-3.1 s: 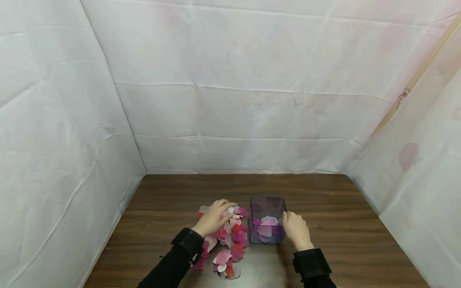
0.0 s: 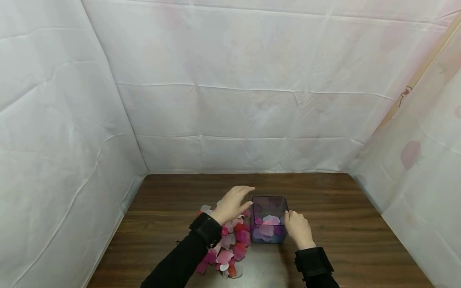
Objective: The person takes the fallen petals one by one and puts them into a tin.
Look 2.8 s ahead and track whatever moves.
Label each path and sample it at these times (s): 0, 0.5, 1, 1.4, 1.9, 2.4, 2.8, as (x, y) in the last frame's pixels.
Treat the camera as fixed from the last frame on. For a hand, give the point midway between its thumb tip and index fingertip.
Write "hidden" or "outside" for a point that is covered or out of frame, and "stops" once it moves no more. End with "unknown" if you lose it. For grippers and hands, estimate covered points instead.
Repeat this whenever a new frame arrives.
pale pink petal: hidden hidden (205, 236) (204, 232) (223, 204) (265, 205) (268, 216)

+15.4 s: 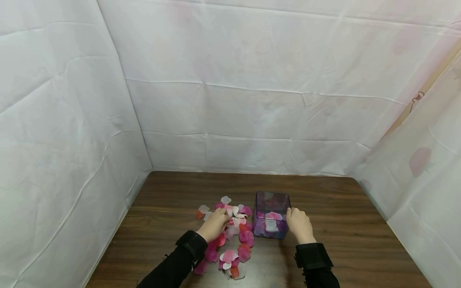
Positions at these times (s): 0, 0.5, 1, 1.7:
rose pink petal: (229, 224) (228, 225) (230, 219) (238, 205)
left hand: (231, 226) (230, 223) (231, 225) (238, 207)

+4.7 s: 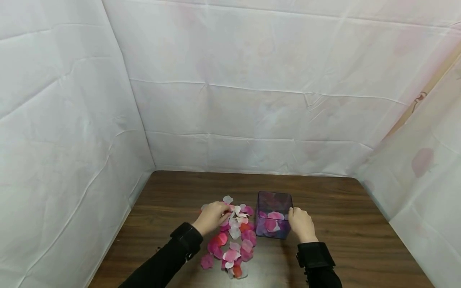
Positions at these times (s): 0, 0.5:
magenta petal: (228, 211) (269, 198)
left hand: (230, 216) (270, 201)

